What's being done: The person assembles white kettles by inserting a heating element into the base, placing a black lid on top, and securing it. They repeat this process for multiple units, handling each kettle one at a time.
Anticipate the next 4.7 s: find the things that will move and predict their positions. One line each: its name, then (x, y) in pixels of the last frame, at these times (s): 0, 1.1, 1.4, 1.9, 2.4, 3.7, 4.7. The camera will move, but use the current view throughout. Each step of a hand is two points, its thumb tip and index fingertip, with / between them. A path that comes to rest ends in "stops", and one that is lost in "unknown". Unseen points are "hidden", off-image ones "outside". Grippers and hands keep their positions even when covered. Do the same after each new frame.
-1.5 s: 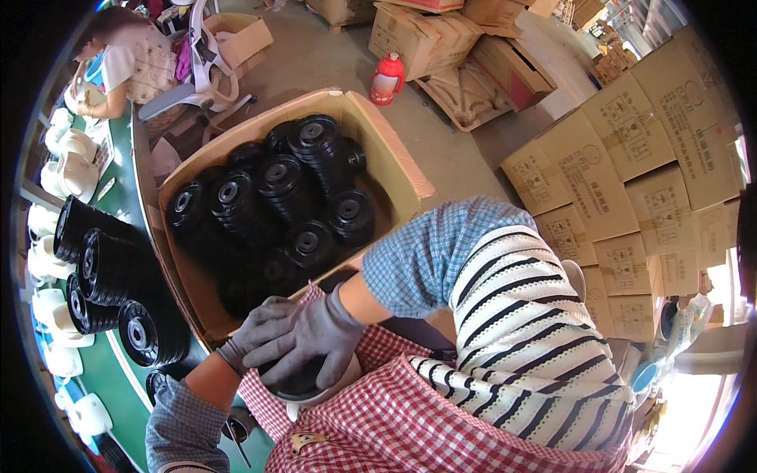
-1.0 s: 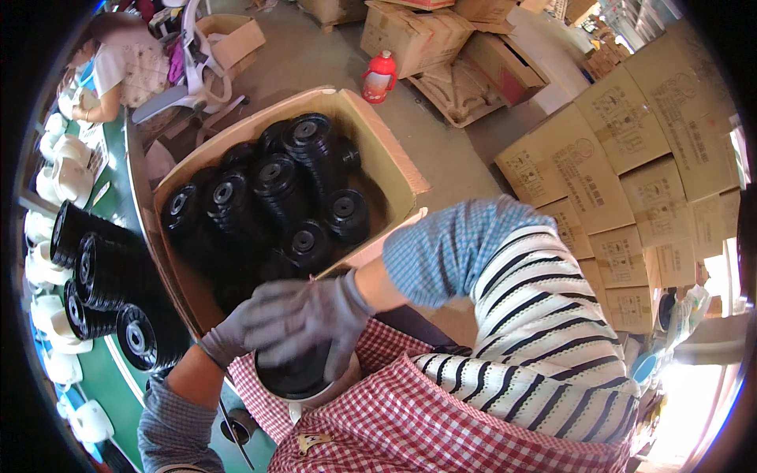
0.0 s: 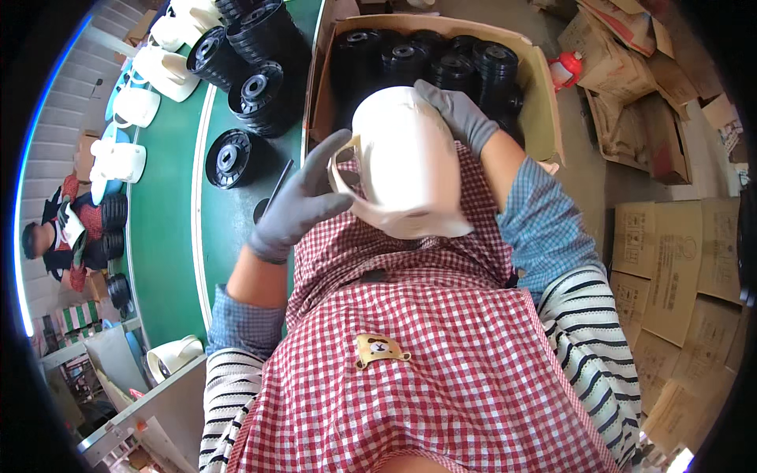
white kettle with black bottom: (406, 162) (397, 216) (403, 212) (394, 214) (407, 210) (412, 181) (407, 189)
left hand: (359, 214)/(349, 143) (366, 248)/(352, 238) (365, 248)/(352, 236) (359, 239)/(349, 224) (393, 192)/(403, 144) (388, 212)/(374, 178) (364, 184)/(376, 160)
right hand: (412, 87)/(410, 110) (418, 208)/(416, 163) (438, 189)/(430, 144) (429, 250)/(424, 170) (427, 197)/(415, 150) (444, 169)/(446, 133) (467, 159)/(463, 137)

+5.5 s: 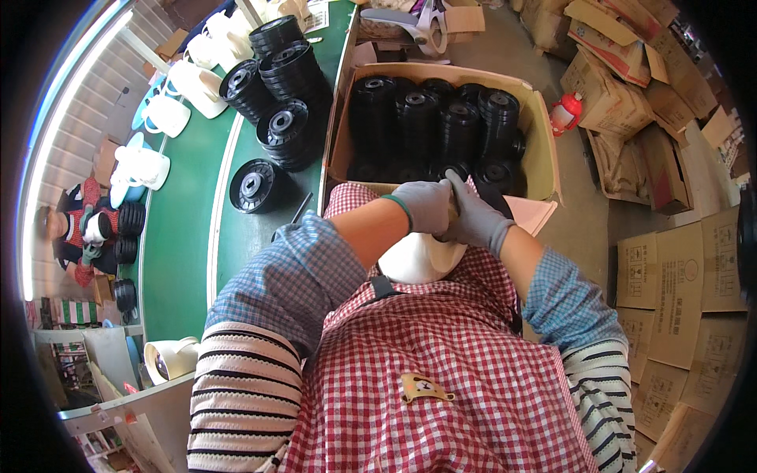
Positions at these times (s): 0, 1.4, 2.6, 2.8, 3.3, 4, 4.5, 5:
white kettle with black bottom: (421, 248) (417, 250) (408, 235) (409, 231) (413, 231) (419, 234) (411, 219) (390, 228)
left hand: (439, 229)/(437, 195) (426, 217)/(423, 196) (400, 217)/(402, 202) (406, 214)/(408, 198) (404, 218)/(412, 196) (408, 211)/(416, 192) (387, 213)/(395, 196) (364, 239)/(373, 212)
right hand: (437, 236)/(445, 175) (427, 220)/(435, 183) (426, 257)/(441, 201) (433, 277)/(444, 221) (438, 265)/(443, 234) (455, 231)/(456, 207) (433, 257)/(454, 181) (416, 256)/(422, 175)

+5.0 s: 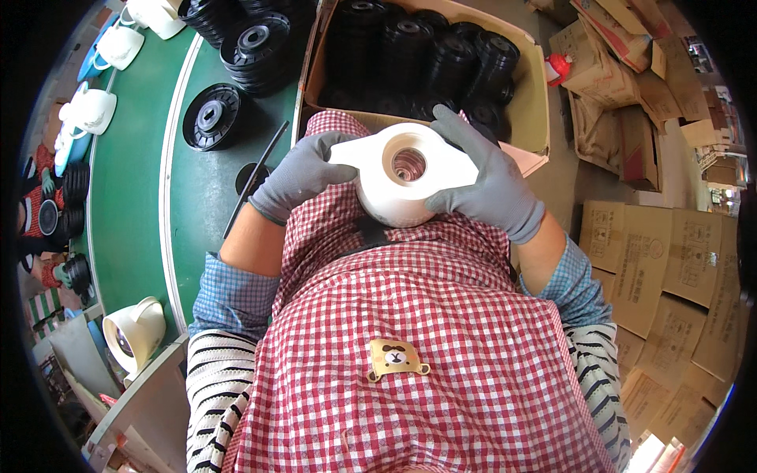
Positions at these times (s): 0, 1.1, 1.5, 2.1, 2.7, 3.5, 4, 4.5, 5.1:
white kettle with black bottom: (403, 173) (131, 62) (135, 54) stops
white kettle with leaf print: (134, 335) (134, 335) (134, 335) (130, 326) (306, 173) (205, 235) (188, 243) (211, 193) (271, 193)
round black kettle base lid: (254, 38) (254, 38) (254, 38) (254, 38) (254, 38) (254, 38) (272, 44) (383, 233) (439, 194)
left hand: (353, 179)/(362, 146) (138, 60)/(136, 71) (165, 91)/(147, 92) (145, 324)/(132, 327) (269, 230)/(258, 187) (245, 236)/(251, 189) (201, 244)/(205, 215) (207, 190)/(232, 158) (241, 190)/(273, 160)
right hand: (426, 207)/(439, 111) (454, 164)/(451, 140) (429, 147)/(422, 127) (389, 160)/(372, 133) (368, 127)/(344, 115) (212, 175)/(209, 155) (293, 24)/(306, 23) (420, 233)/(385, 217) (460, 191)/(402, 156)

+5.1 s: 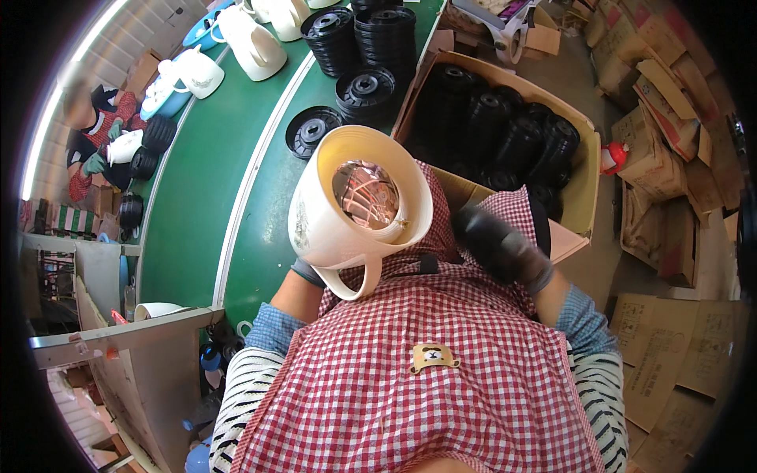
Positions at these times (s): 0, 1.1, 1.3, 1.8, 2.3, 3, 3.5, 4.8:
white kettle with leaf print: (357, 207) (402, 218) (408, 218) (422, 223) (426, 216) (444, 195) (446, 216) (439, 196)
round black kettle base lid: (487, 242) (481, 212) (484, 213) (497, 222) (505, 216) (530, 193) (529, 218) (521, 199)
left hand: (332, 198)/(363, 184) (382, 188)/(411, 178) (389, 185)/(417, 176) (408, 183)/(438, 173) (403, 172)/(434, 174) (383, 150)/(439, 159) (380, 161)/(437, 174) (361, 159)/(399, 160)
right hand: (504, 241)/(464, 208) (476, 280)/(477, 179) (479, 283)/(481, 184) (493, 294)/(499, 202) (496, 297)/(506, 185) (531, 262)/(532, 136) (519, 291)/(525, 177) (530, 188)/(499, 147)

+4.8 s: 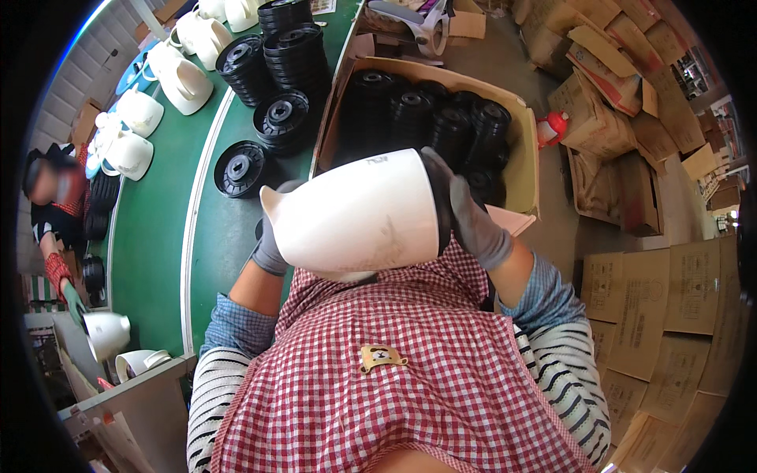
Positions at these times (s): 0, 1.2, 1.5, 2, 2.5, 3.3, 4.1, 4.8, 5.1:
white kettle with leaf print: (357, 215) (364, 218) (355, 227) (362, 226) (377, 211) (407, 231) (398, 230) (408, 235) (405, 205)
round black kettle base lid: (439, 203) (437, 211) (431, 238) (433, 226) hidden hidden hidden hidden hidden
left hand: (284, 190)/(324, 181) (304, 195)/(338, 186) (297, 177)/(340, 184) (292, 186)/(342, 186) (334, 190)/(327, 163) (392, 276)/(402, 231) (388, 281)/(385, 205) (344, 252)/(342, 239) (351, 225)/(377, 218)
right hand: (446, 191)/(414, 152) (447, 222)/(433, 161) (422, 321)/(431, 201) (418, 302)/(428, 182) (453, 181)/(431, 158) (434, 205)/(435, 176) (415, 268)/(412, 184) (424, 271)/(413, 188) (448, 292)/(447, 228)

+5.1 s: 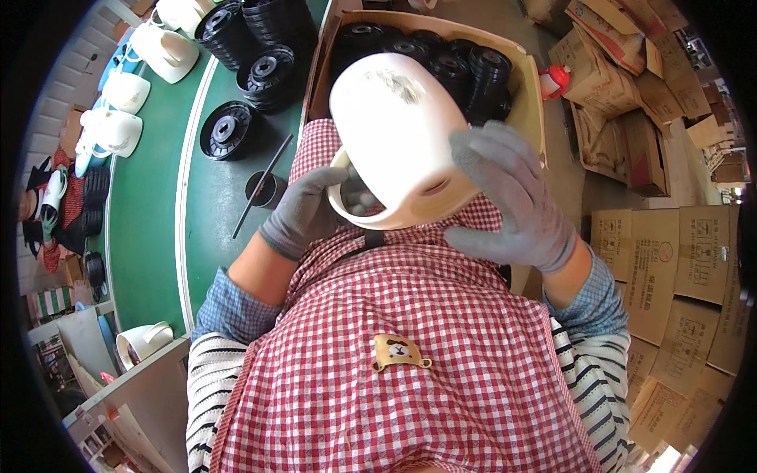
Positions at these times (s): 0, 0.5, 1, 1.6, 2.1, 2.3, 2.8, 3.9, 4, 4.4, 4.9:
white kettle with leaf print: (400, 137) (406, 205) (419, 172) (419, 172) (419, 172) (419, 172) (419, 172) (419, 172) (419, 172) (419, 172) (398, 168)
round black kettle base lid: hidden (437, 193) (429, 144) (429, 144) (429, 144) (429, 144) (429, 144) (429, 144) (429, 144) (429, 144) (408, 129)
metal socket wrench with crossbar: (264, 189) (264, 189) (290, 134) (440, 120) (444, 122) (442, 120) (429, 111) (428, 101) (433, 106) (406, 68) (248, 202)
left hand: (342, 169)/(372, 161) (370, 238)/(368, 211) (258, 155)/(264, 138) (408, 112)/(416, 103) (423, 111)/(420, 105) (422, 112)/(418, 106) (425, 100)/(422, 104) (427, 154)/(412, 155) (374, 111)/(368, 133) (350, 100)/(367, 80) (236, 235)/(237, 228)
right hand: (457, 233)/(450, 153) (420, 182)/(415, 136) (414, 89)/(403, 42) (465, 139)/(445, 111) (465, 157)/(427, 110) (463, 155)/(428, 106) (477, 123)/(425, 90) (440, 103)/(440, 107) (448, 138)/(466, 128) (418, 78)/(443, 71) (417, 185)/(416, 130)

